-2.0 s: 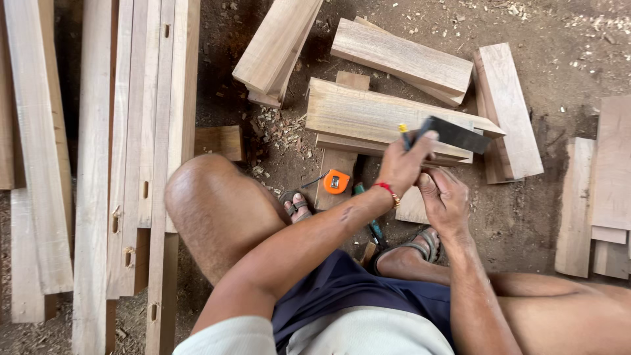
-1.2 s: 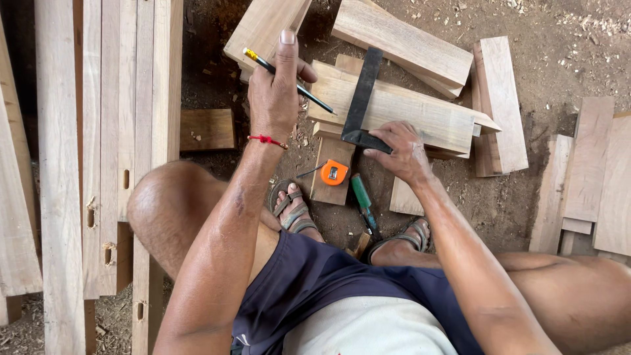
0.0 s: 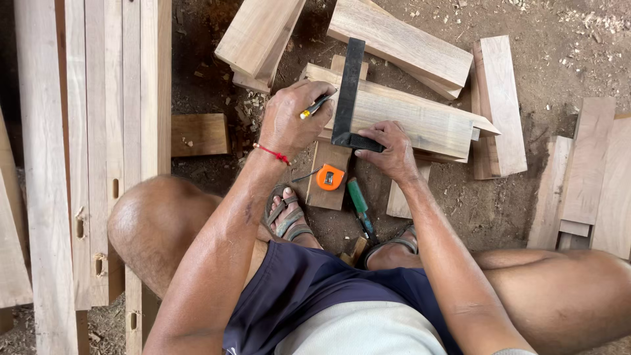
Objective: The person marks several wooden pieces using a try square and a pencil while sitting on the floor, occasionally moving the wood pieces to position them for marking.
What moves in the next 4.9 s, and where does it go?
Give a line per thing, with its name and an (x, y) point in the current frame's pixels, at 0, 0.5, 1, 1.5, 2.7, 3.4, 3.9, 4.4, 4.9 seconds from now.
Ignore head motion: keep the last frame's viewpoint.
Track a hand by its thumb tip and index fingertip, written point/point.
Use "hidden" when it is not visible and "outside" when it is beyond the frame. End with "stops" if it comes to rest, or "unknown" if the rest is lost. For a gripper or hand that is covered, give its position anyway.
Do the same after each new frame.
black metal try square: (347, 99) (345, 98) (347, 99) (347, 99) (350, 104) (309, 44) (229, 41) (238, 35) (287, 44)
dark pencil with yellow end: (317, 105) (318, 106) (319, 108) (319, 110) (318, 143) (290, 74) (232, 72) (243, 67) (278, 57)
wooden plank with one reddish face: (388, 116) (388, 116) (388, 116) (388, 116) (388, 116) (388, 116) (382, 123) (410, 104) (390, 117)
left hand: (327, 104)/(329, 89) (330, 106)/(330, 89) (328, 108)/(328, 90) (325, 110)/(327, 91) (330, 156)/(323, 157) (330, 68)/(323, 74) (244, 31)/(245, 46) (255, 25)/(254, 42) (315, 73)/(310, 68)
right hand: (356, 157)/(360, 133) (355, 157)/(359, 133) (356, 158)/(360, 134) (357, 157)/(360, 136) (360, 161)/(363, 140) (357, 110)/(359, 71) (363, 156)/(377, 99) (429, 111)/(428, 105) (407, 125)/(401, 129)

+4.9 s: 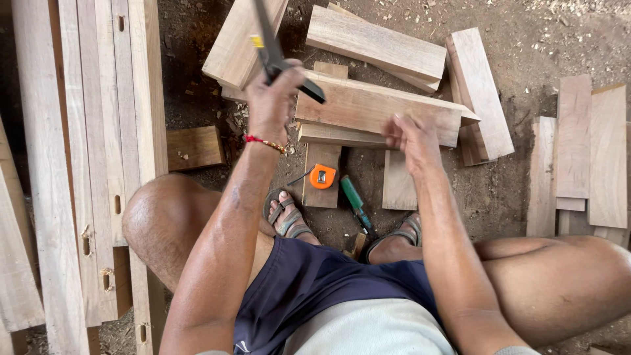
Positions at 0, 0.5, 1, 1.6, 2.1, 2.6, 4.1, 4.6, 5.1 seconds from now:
black metal try square: (273, 51) (345, 93) (341, 95) (338, 99) (338, 98) (341, 101) (382, 107) (397, 115) (405, 120)
dark pencil with yellow end: (266, 64) (295, 68) (279, 74) (285, 75) (307, 98) (321, 115) (378, 144) (488, 169) (437, 124)
left hand: (301, 75)/(297, 71) (310, 77)/(313, 93) (272, 51)/(299, 74) (294, 62)/(304, 69) (316, 96)/(318, 86) (328, 115)/(328, 96) (404, 151)/(402, 138) (370, 161)/(394, 143) (369, 167)/(402, 151)
right hand: (395, 115)/(390, 120) (352, 146)/(356, 127) (355, 153)/(360, 130) (352, 155)/(357, 132) (353, 154)/(357, 132) (355, 155)/(357, 135) (382, 158)/(366, 159) (468, 171)/(458, 178) (427, 146)/(431, 149)

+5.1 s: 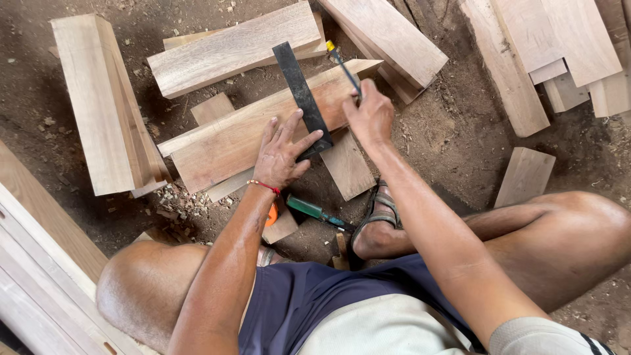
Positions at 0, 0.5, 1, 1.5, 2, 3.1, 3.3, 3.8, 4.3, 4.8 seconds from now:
black metal try square: (304, 100) (302, 98) (302, 97) (300, 98) (301, 98) (333, 79) (333, 79) (334, 77) stops
dark pencil with yellow end: (345, 71) (423, 145) (371, 178) (357, 156) (333, 109) (400, 139) (399, 140) (388, 146) (388, 138) (374, 103)
left hand: (306, 165)/(321, 132) (305, 164)/(318, 134) (304, 165)/(318, 134) (302, 164)/(317, 134) (304, 163)/(318, 133) (333, 148)/(348, 116) (334, 147)/(349, 115) (336, 144)/(350, 113) stops
right hand: (351, 99)/(359, 99) (400, 147)/(386, 157) (356, 170)/(350, 163) (339, 152)/(342, 140) (317, 109)/(320, 95) (391, 134)/(387, 129) (388, 135)/(386, 133) (382, 141)/(377, 135) (383, 137)/(382, 128) (366, 105)/(367, 92)

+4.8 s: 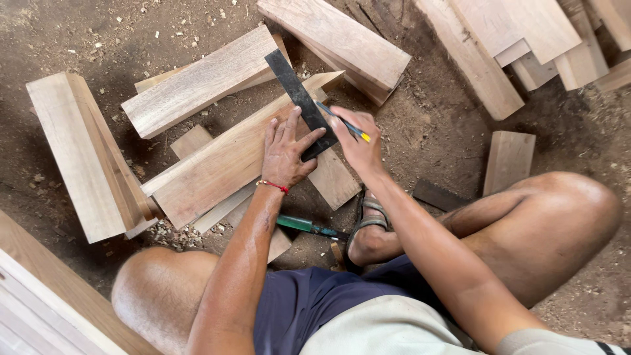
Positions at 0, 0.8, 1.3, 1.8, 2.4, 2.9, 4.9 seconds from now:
black metal try square: (302, 99) (281, 107) (29, 220) (20, 302) outside outside hidden
dark pencil with yellow end: (342, 121) (376, 152) (294, 156) (238, 138) (194, 142) (61, 190) (238, 119)
wooden plank with one reddish face: (243, 163) (243, 163) (243, 163) (249, 165) (226, 167) (81, 177) (66, 176)
pale grained wooden plank: (201, 81) (201, 81) (201, 81) (201, 81) (201, 81) (201, 81) (245, 163)
left hand: (312, 162)/(324, 131) (286, 146)/(288, 133) (46, 206)/(15, 218) outside/(1, 287) outside outside unknown
right hand: (335, 124)/(334, 112) (356, 146)/(356, 150) (279, 179)/(285, 160) (273, 188)/(234, 146) (255, 177)/(198, 154) (96, 185)/(68, 190) (280, 166)/(234, 131)

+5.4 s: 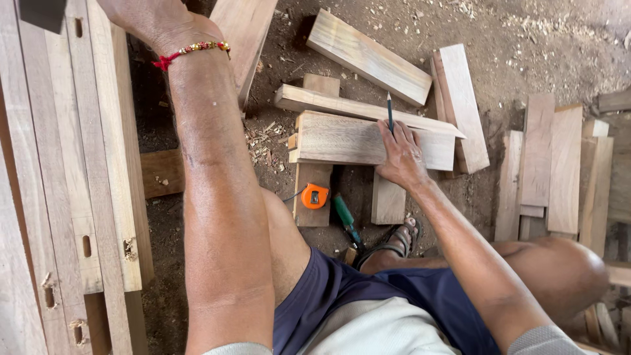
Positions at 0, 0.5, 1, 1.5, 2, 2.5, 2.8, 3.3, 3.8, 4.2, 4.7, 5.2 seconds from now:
black metal try square: hidden hidden (406, 99) (399, 112) (399, 118) (405, 122) (406, 121) (408, 124) (409, 128) (409, 127) stops
dark pencil with yellow end: (390, 116) (374, 152) (497, 188) (524, 199) (506, 201) (492, 202) (471, 196) (447, 193) (446, 195) (443, 193) (420, 198) (392, 205)
right hand: (384, 162)/(382, 120) (358, 185)/(366, 153) (452, 193)/(490, 168) (477, 195)/(531, 184) (468, 196)/(510, 186) (471, 192)/(495, 190) (482, 193)/(462, 185) (445, 188)/(442, 183) (440, 190)/(441, 186) (438, 190)/(440, 185) (416, 195)/(411, 197) (389, 207)/(390, 206)

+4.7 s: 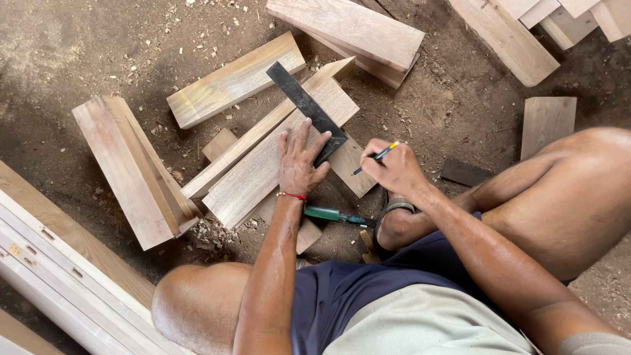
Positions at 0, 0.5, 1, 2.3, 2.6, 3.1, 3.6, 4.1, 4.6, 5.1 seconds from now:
black metal try square: (309, 105) (309, 105) (309, 104) (311, 102) (311, 100) (274, 140) (273, 162) (245, 180) stops
dark pencil with yellow end: (377, 158) (359, 186) (358, 179) (347, 111) (373, 139) (268, 194) (284, 215) (184, 261) (187, 255) (187, 240)
left hand: (324, 166)/(328, 134) (327, 166)/(329, 133) (327, 166)/(330, 133) (329, 162)/(332, 130) (323, 154)/(330, 124) (275, 174)/(273, 162) (280, 200)/(288, 193) (139, 268)/(185, 243) (152, 260)/(189, 240) (169, 243)/(193, 226)
right hand: (368, 160)/(368, 164) (356, 192)/(359, 188) (353, 182)/(357, 182) (338, 118)/(333, 106) (366, 146)/(365, 140) (297, 212)/(296, 200) (294, 210)/(289, 192) (297, 207)/(278, 191) stops

